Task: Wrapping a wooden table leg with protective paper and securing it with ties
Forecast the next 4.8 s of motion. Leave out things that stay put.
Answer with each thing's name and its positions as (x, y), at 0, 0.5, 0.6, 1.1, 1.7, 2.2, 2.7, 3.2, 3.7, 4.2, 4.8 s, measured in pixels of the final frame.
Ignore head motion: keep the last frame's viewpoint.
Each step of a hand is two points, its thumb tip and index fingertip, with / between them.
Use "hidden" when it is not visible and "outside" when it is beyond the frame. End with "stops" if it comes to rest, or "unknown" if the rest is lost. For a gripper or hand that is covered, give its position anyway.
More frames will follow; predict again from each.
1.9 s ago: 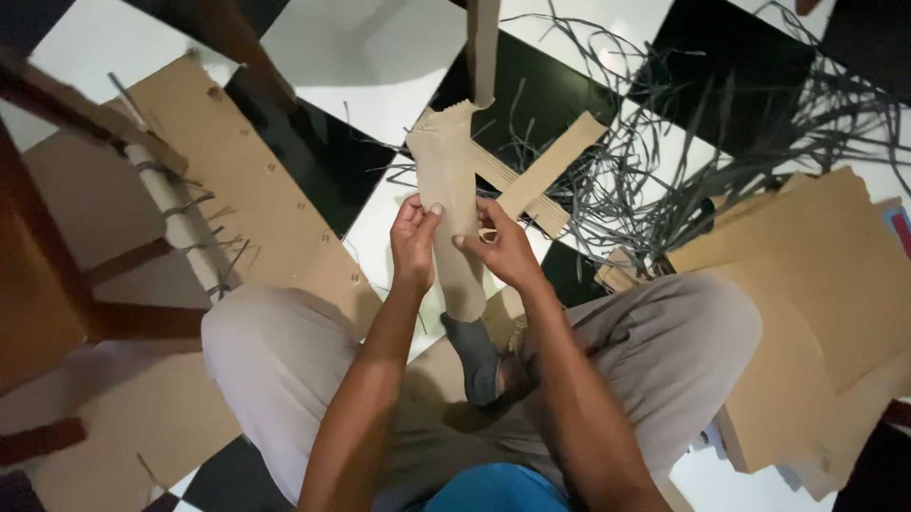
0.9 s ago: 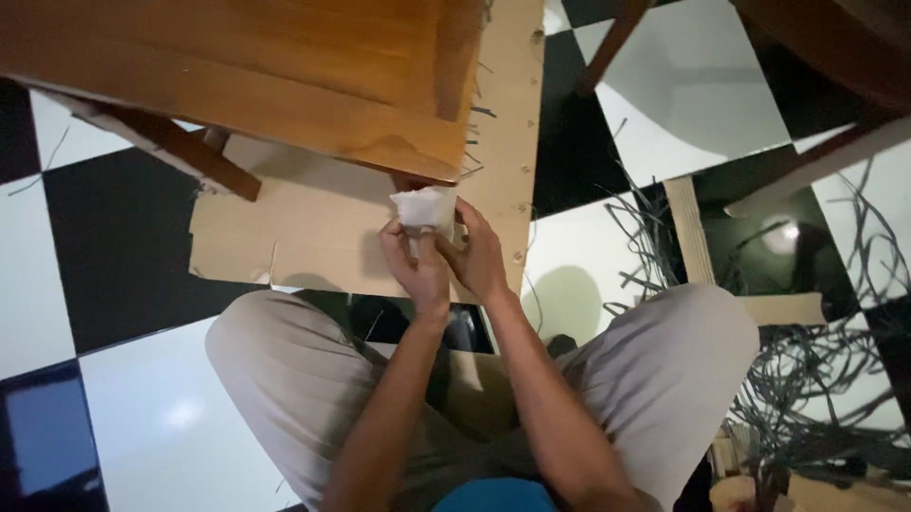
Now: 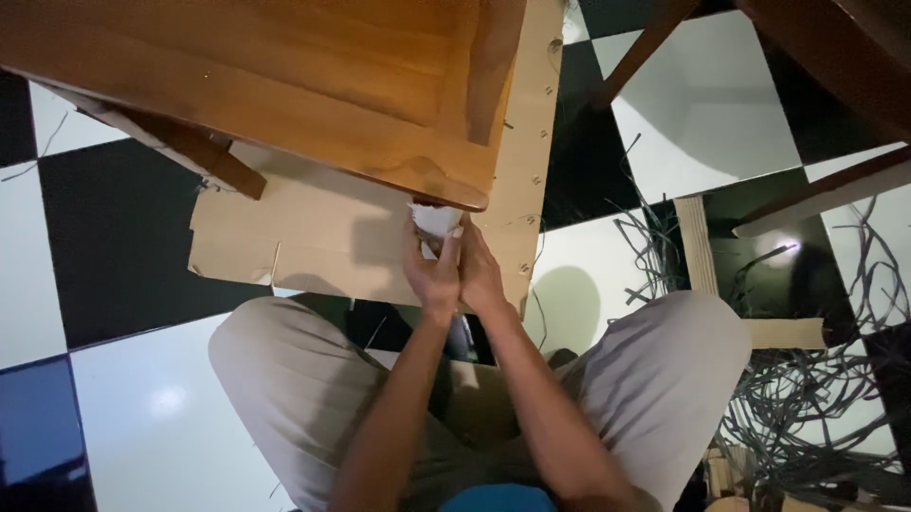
dark grey tie string: hidden hidden hidden hidden hidden hidden (655, 304) (578, 283) (541, 284) (523, 254) (510, 205)
left hand: (462, 227)/(417, 207) (461, 228)/(397, 212) (460, 227)/(399, 213) (460, 229)/(406, 212) (489, 265)/(471, 268) (554, 295)/(534, 287) (560, 309)/(547, 302) (571, 283)/(566, 283) (542, 254)/(543, 262) (528, 261)/(530, 269) (482, 233)/(412, 203)
right hand: (443, 250)/(463, 212) (451, 264)/(478, 204) (459, 252)/(480, 211) (455, 267)/(466, 220) (483, 276)/(498, 231) (566, 288)/(590, 275) (637, 318)/(646, 314) (576, 288)/(582, 275) (548, 304)/(546, 297) (527, 260)/(526, 255) (510, 203)/(512, 198)

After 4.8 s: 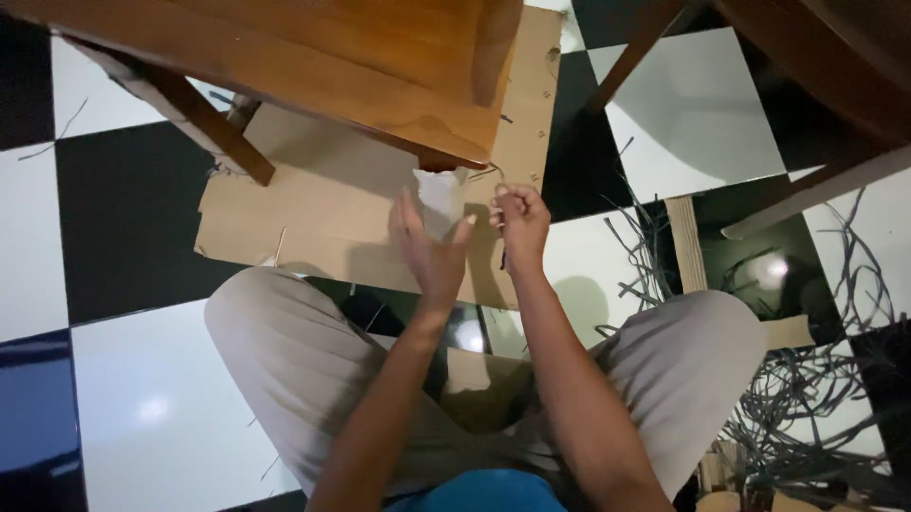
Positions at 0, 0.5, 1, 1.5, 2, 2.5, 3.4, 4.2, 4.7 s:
dark grey tie string: (500, 196) (479, 182) (467, 181) (404, 163) (390, 174) (403, 202) (439, 194) (432, 199) (440, 205)
left hand: (472, 220)/(406, 189) (462, 210)/(419, 179) (462, 208)/(423, 172) (407, 164)/(417, 157) (397, 174)/(402, 170) (413, 193)/(412, 196) (425, 202)/(423, 209) (426, 208)/(427, 219) (441, 220)/(441, 223)
right hand: (500, 195)/(502, 190) (477, 175)/(470, 174) (422, 190)/(447, 157) (423, 188)/(442, 172) (425, 195)/(445, 167) (428, 193)/(450, 166) (456, 198)/(454, 204) (442, 210)/(441, 206) (453, 207)/(451, 207)

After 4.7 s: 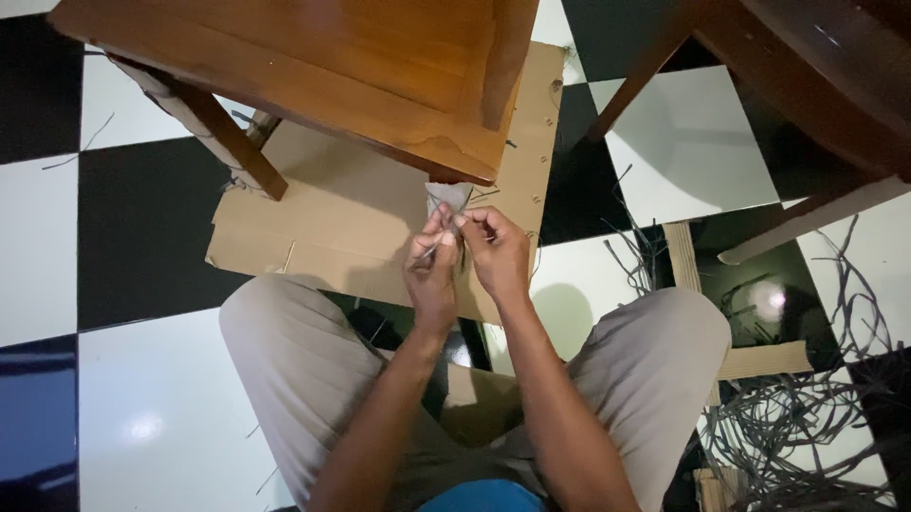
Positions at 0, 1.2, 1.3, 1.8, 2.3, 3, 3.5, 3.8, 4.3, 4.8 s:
left hand: (451, 235)/(450, 237) (454, 238)/(448, 231) (462, 240)/(451, 226) (451, 234)/(450, 233) (444, 235)/(446, 241) (435, 225)/(437, 220) (440, 220)/(444, 218) (439, 222)/(445, 217) (450, 229)/(446, 221) (448, 231)/(449, 214)

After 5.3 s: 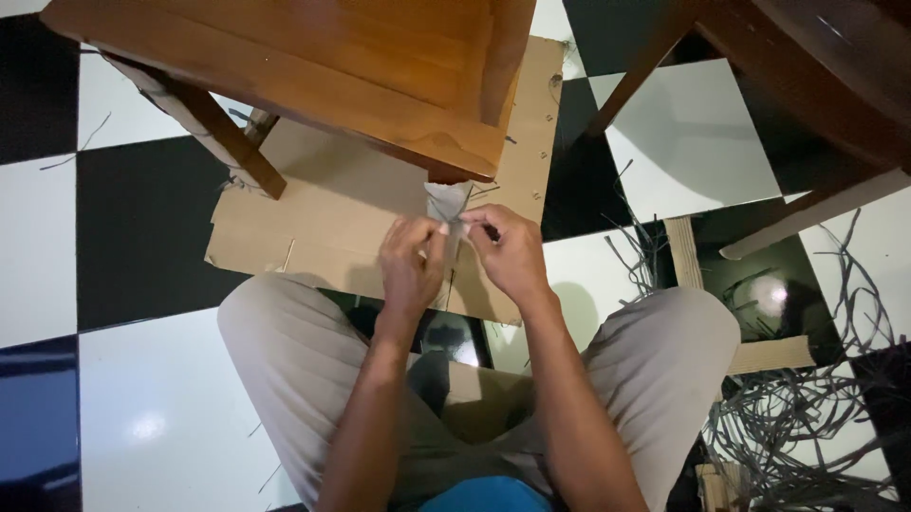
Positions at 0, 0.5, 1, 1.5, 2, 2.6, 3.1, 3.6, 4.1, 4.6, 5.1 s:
dark grey tie string: (451, 222) (455, 207) (455, 203) (450, 211) (449, 217) (452, 216) (466, 223) (460, 218) stops
left hand: (446, 225)/(445, 240) (427, 224)/(435, 229) (431, 227)/(439, 224) (426, 221)/(430, 218) (446, 226)/(449, 225) (447, 218)/(450, 212) (450, 220)/(451, 224) (454, 227)/(457, 224) (459, 232)/(458, 228) (456, 228)/(452, 221) (449, 219)/(448, 215)
right hand: (472, 231)/(461, 220) (483, 204)/(481, 200) (483, 203)/(480, 204) (483, 211)/(483, 211) (454, 229)/(449, 211) (457, 224)/(452, 216) (457, 228)/(464, 222) (461, 225)/(464, 219) (463, 231)/(463, 216) (458, 233)/(455, 222) (462, 231)/(463, 222)

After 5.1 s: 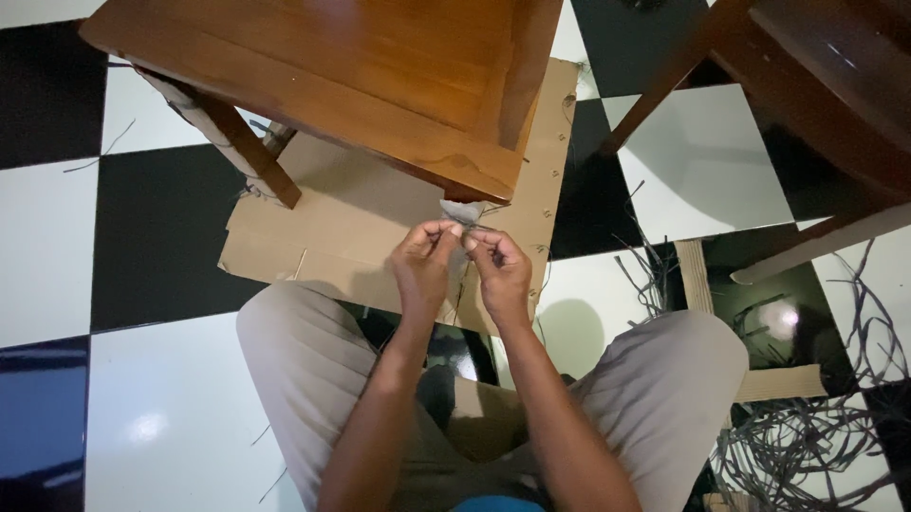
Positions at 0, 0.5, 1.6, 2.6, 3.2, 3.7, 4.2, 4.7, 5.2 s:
strip of brown protective paper: (460, 216) (460, 216) (460, 237) stops
dark grey tie string: hidden hidden hidden hidden hidden hidden (643, 335) (629, 315) (645, 331)
left hand: (456, 231)/(454, 227) (456, 220)/(454, 218) (457, 245)/(442, 225) (468, 280)/(453, 279) (549, 332)/(546, 332) (555, 355)/(551, 351) (544, 360)/(540, 356) (544, 323)/(538, 326) (540, 333)/(534, 332)
right hand: (468, 243)/(470, 234) (472, 245)/(470, 247) (467, 255)/(481, 227) (486, 271)/(498, 244) (553, 312)/(560, 303) (609, 340)/(629, 332) (615, 346)/(614, 351) (567, 320)/(561, 314) (624, 343)/(629, 338)

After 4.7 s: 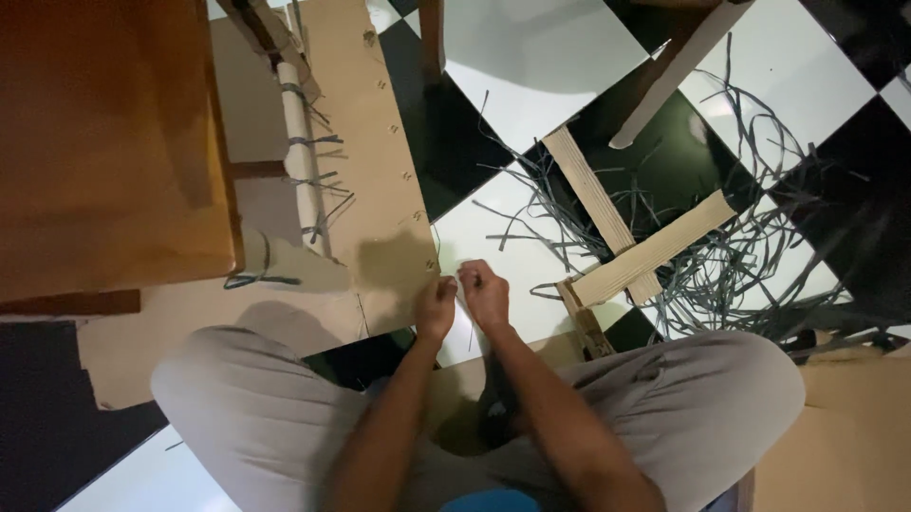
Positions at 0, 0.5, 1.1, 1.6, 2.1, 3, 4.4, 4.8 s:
dark grey tie string: (524, 238) (551, 242) (451, 262) (430, 254) (352, 229) (300, 244) (306, 299) (301, 299)
long dark grey tie string: hidden hidden (503, 275) (510, 287) (443, 304) stops
left hand: (453, 282)/(454, 284) (459, 289)/(457, 289) (447, 263)/(452, 269) (421, 268)/(426, 274) (313, 298)/(327, 288) (230, 257)/(233, 258) (318, 277)/(322, 276) (307, 282)/(314, 280)
right hand: (468, 271)/(460, 268) (541, 261)/(545, 253) (454, 269)/(447, 263) (442, 277)/(438, 277) (371, 230)/(366, 229) (314, 226)/(316, 235) (315, 301)/(316, 305) (319, 305)/(322, 284)

